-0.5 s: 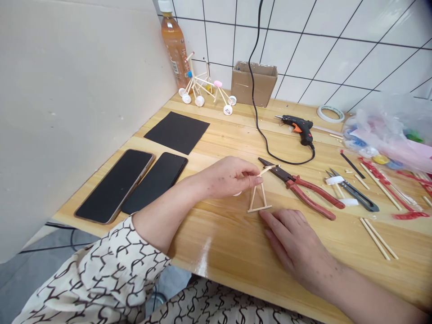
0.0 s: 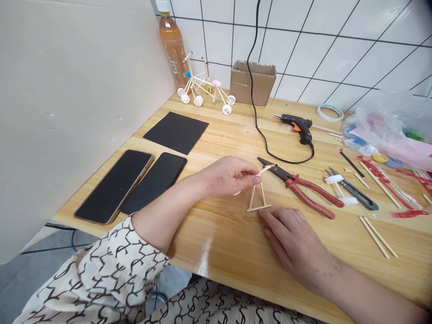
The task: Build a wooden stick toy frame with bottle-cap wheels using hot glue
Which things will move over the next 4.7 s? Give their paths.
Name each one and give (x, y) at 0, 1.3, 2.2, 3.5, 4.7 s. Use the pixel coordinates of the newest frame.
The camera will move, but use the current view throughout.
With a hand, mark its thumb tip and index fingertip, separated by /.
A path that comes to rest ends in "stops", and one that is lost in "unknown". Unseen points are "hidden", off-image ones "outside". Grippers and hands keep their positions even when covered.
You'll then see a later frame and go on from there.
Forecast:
left hand: (263, 180)/(261, 187) (312, 192)/(304, 187) (359, 288)/(331, 270) (339, 277)/(324, 270) (331, 270)/(323, 266)
right hand: (272, 228)/(257, 215) (325, 218)/(310, 205) (411, 194)/(392, 185) (349, 204)/(338, 194) (347, 202)/(336, 194)

